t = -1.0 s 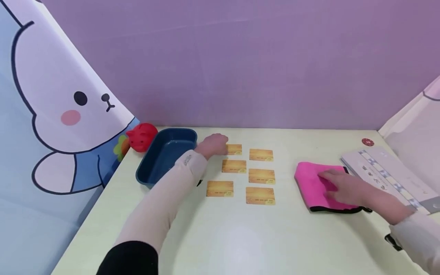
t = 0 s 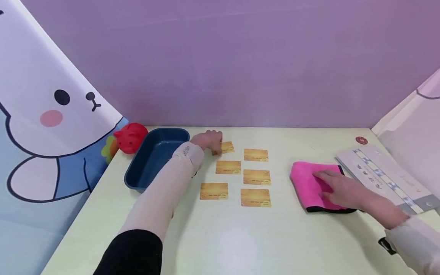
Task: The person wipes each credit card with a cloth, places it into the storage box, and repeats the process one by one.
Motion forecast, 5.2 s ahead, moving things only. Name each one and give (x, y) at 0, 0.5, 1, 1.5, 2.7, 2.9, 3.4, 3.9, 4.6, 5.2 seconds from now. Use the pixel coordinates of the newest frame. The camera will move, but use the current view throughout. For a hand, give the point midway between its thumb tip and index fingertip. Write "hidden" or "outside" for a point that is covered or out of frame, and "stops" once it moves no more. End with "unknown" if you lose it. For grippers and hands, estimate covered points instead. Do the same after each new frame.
gold credit card: (225, 147) (225, 147) (229, 129) (242, 129) (248, 134) (247, 133) (242, 131) (238, 128) (244, 128) (243, 128)
pink cloth with black trim: (319, 187) (319, 187) (319, 187) (313, 188) (269, 131) (257, 131) (255, 130) (257, 125) (265, 120) (253, 127)
left hand: (219, 149) (220, 149) (227, 129) (234, 124) (243, 130) (242, 133) (238, 129) (239, 126) (235, 124) (238, 127)
right hand: (315, 185) (314, 185) (310, 184) (311, 183) (276, 128) (260, 136) (259, 136) (260, 131) (271, 125) (252, 136)

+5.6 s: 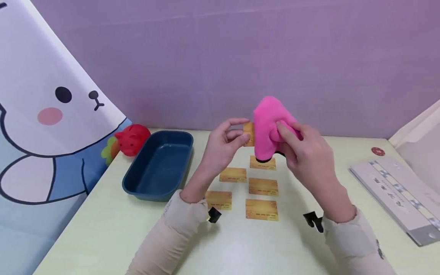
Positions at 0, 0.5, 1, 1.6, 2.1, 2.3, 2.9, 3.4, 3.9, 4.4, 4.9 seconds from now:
gold credit card: (251, 134) (256, 127) (251, 132) (251, 127) (255, 131) (261, 132) (258, 133) (255, 133) (250, 127) hidden hidden
pink cloth with black trim: (272, 128) (304, 115) (317, 108) (316, 108) (312, 109) (300, 114) (263, 135) (280, 127) (297, 115) (257, 136) (258, 139)
left hand: (248, 129) (239, 123) (243, 131) (239, 131) (242, 123) (246, 127) (245, 137) (246, 129) (236, 122) (242, 133) (248, 135)
right hand: (275, 135) (313, 119) (332, 114) (333, 114) (326, 115) (308, 120) (262, 142) (286, 130) (307, 120) (266, 139) (260, 143)

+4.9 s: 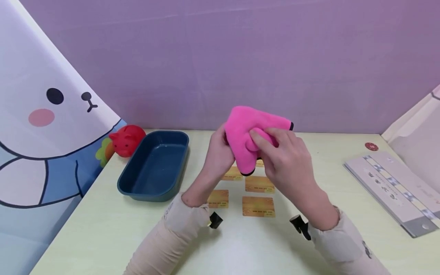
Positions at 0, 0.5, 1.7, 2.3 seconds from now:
pink cloth with black trim: (252, 136) (258, 132) (275, 123) (293, 118)
left hand: (243, 133) (243, 132) (242, 127) (238, 124)
right hand: (254, 140) (263, 137) (282, 127) (303, 121)

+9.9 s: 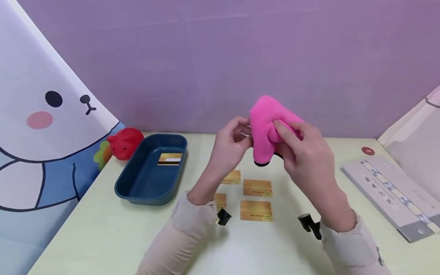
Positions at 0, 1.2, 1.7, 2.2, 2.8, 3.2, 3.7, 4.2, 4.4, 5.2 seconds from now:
gold credit card: hidden (254, 115) (254, 120) (254, 123) (255, 125) (257, 125) (259, 124) (261, 124) (260, 122) (256, 125)
pink cloth with black trim: (271, 128) (309, 113) (314, 110) (315, 109) (285, 119) (264, 130) (274, 125) (308, 113) (299, 113) (265, 131)
left hand: (254, 131) (245, 121) (244, 121) (244, 128) (246, 122) (254, 129) (254, 126) (245, 118) (245, 117) (252, 131)
right hand: (273, 135) (321, 115) (326, 114) (325, 113) (289, 125) (261, 142) (276, 132) (317, 117) (307, 120) (266, 139)

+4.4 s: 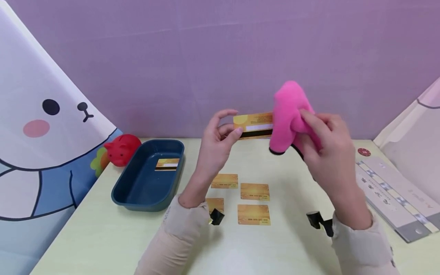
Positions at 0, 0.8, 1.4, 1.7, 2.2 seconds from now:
pink cloth with black trim: (292, 117) (259, 134) (269, 131) (276, 128) (294, 121)
left hand: (239, 121) (247, 134) (249, 129) (246, 127) (234, 118)
right hand: (300, 123) (261, 142) (276, 136) (285, 132) (303, 125)

